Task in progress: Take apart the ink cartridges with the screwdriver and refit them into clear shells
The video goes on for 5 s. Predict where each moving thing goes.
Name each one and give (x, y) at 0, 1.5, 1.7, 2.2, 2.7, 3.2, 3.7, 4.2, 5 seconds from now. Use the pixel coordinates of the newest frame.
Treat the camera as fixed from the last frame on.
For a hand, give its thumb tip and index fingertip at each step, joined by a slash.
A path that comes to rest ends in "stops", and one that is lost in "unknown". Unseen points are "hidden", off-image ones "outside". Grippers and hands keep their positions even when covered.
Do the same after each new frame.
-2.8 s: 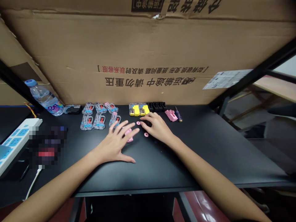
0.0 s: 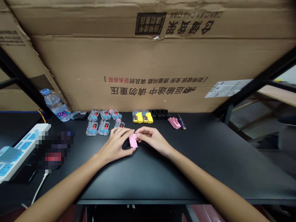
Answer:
small pink ring: (149, 135) (149, 135) (149, 135) (149, 135) (149, 135) (142, 137) (136, 139) (136, 140) hidden
left hand: (134, 147)/(136, 131) (134, 146)/(133, 132) (133, 146)/(133, 130) (132, 145)/(133, 131) (133, 145)/(133, 131) (132, 146)/(133, 131) (132, 147)/(134, 131) (132, 147)/(134, 131) (122, 131)/(124, 125)
right hand: (135, 135)/(135, 135) (149, 133)/(148, 135) (145, 136)/(145, 139) (144, 135)/(144, 137) (148, 129)/(151, 137) (145, 137)/(143, 138) (134, 140)/(132, 139) (134, 142)/(133, 137) (136, 137)/(135, 137)

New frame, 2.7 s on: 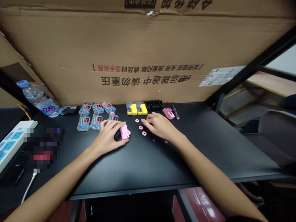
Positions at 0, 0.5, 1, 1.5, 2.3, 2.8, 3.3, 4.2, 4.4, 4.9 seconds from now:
pink plastic cover: (125, 132) (125, 132) (125, 132) (125, 132) (129, 132) (129, 129) (133, 130) (134, 124) (135, 122) (134, 124)
clear shell with pink cap: (113, 117) (113, 117) (113, 117) (113, 117) (113, 123) (117, 129) (119, 128) (120, 123) (122, 123) (123, 124)
small pink ring: (141, 128) (135, 130) (129, 132) (129, 132) hidden hidden hidden hidden hidden hidden
left hand: (127, 138)/(127, 124) (127, 139)/(127, 124) (126, 140)/(128, 124) (126, 139)/(128, 124) (115, 125)/(118, 118) (122, 137)/(120, 119) (123, 139)/(122, 116) (122, 128)/(117, 110) (124, 129)/(120, 117) (125, 131)/(121, 119)
right hand: (142, 121)/(145, 128) (139, 129)/(138, 130) (128, 133)/(126, 132) (128, 135)/(127, 130) (130, 130)/(129, 130) (133, 134)/(127, 129) (130, 135)/(129, 130) (132, 129)/(129, 121) (133, 125)/(131, 122) (130, 126)/(129, 126)

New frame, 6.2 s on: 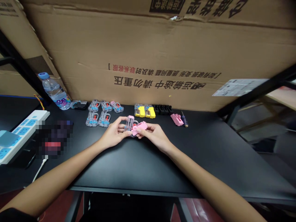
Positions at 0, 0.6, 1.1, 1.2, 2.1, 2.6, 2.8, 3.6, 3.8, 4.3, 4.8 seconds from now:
pink plastic cover: (139, 128) (140, 127) (139, 127) (135, 137) (135, 138) (136, 127) (135, 126) (132, 116) (131, 114) (131, 111) (131, 112)
clear shell with pink cap: (130, 125) (132, 130) (131, 130) (129, 140) (129, 141) (131, 126) (130, 125) (128, 117) (127, 114) (126, 111) (127, 112)
clear shell with pink cap: (117, 107) (117, 107) (117, 107) (117, 107) (117, 107) (117, 107) (120, 111) (127, 134) stops
left hand: (133, 134)/(129, 121) (131, 126)/(131, 122) (132, 126)/(130, 124) (134, 130)/(132, 129) (134, 129)/(133, 125) (124, 124)/(124, 111) (123, 124)/(126, 115) (131, 139)/(127, 138) stops
right hand: (136, 130)/(135, 130) (138, 127)/(135, 122) (139, 127)/(136, 126) (136, 132)/(133, 130) (134, 133)/(132, 131) (138, 133)/(134, 129) (139, 134)/(133, 129) (136, 130)/(131, 121) (135, 130)/(129, 123) (133, 128)/(126, 121) (133, 128)/(125, 119)

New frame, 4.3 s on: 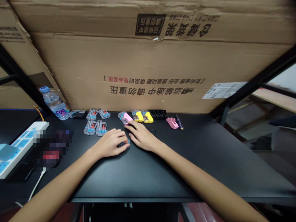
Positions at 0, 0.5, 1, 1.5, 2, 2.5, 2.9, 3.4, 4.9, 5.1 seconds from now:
pink plastic cover: (172, 123) (172, 123) (172, 123) (172, 123) (172, 123) (167, 122) (167, 124) (141, 128) (131, 141) (130, 141)
clear shell with pink cap: (125, 141) (125, 141) (126, 138) (125, 138) (125, 137) (123, 135) (122, 134) (120, 132) (120, 126) (120, 126)
left hand: (129, 144)/(126, 145) (129, 144)/(126, 145) (128, 143)/(128, 143) (128, 146)/(127, 129) (127, 146)/(128, 128) (126, 143)/(125, 127) (124, 141)/(124, 126) (123, 139)/(124, 125) (132, 149)/(132, 135) (132, 149)/(131, 134)
right hand: (130, 134)/(124, 127) (130, 134)/(123, 125) (136, 130)/(130, 121) (145, 127)/(141, 128) (153, 124)/(149, 119) (163, 122)/(164, 120) (164, 124)/(162, 123) (144, 128)/(138, 129) (137, 136)/(135, 137) (138, 136)/(135, 137)

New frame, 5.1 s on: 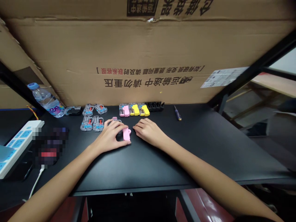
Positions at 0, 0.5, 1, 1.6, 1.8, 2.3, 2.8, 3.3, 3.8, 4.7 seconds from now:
pink plastic cover: (127, 134) (126, 133) (127, 132) (128, 133) (127, 131) (128, 131) (128, 133) (128, 134) (128, 136) (133, 134)
small pink ring: (146, 133) (146, 133) (146, 133) (146, 133) (146, 133) (146, 134) (146, 134) (140, 132) (132, 133) hidden
left hand: (130, 142)/(129, 128) (129, 142)/(129, 124) (130, 141)/(131, 123) (131, 142)/(131, 124) (131, 137)/(127, 121) (130, 140)/(131, 123) (128, 138)/(128, 130) (127, 139)/(127, 130) (129, 140)/(129, 134) (124, 128)/(124, 128)
right hand: (136, 130)/(133, 130) (130, 129)/(129, 128) (128, 130)/(128, 129) (129, 130)/(131, 128) (133, 132)/(126, 128) (131, 132)/(126, 123) (144, 132)/(144, 131) (141, 132)/(139, 133) (131, 133)/(128, 133) (133, 129)/(131, 129)

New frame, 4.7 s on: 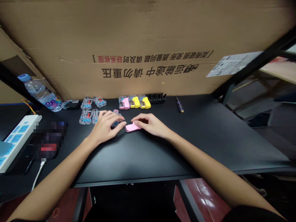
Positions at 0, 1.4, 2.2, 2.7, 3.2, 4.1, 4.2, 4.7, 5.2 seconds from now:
pink plastic cover: (133, 127) (134, 127) (137, 122) (136, 122) (134, 125) (134, 121) (134, 120) (136, 116) (135, 109)
clear shell with pink cap: (117, 118) (119, 123) (122, 122) (123, 121) (124, 122) (124, 120) (125, 120) (128, 118) (124, 113)
left hand: (124, 122)/(124, 121) (123, 131)/(123, 114) (124, 128)/(125, 111) (124, 127)/(127, 113) (123, 128)/(129, 115) (127, 127)/(126, 109) (127, 125)/(122, 104) (126, 121)/(128, 115) (122, 115)/(114, 108)
right hand: (134, 122)/(131, 123) (134, 131)/(129, 125) (138, 117)/(134, 122) (136, 127)/(131, 122) (131, 130)/(129, 126) (133, 122)/(133, 120) (133, 120)/(133, 118) (133, 120)/(130, 114) (138, 111)/(144, 108)

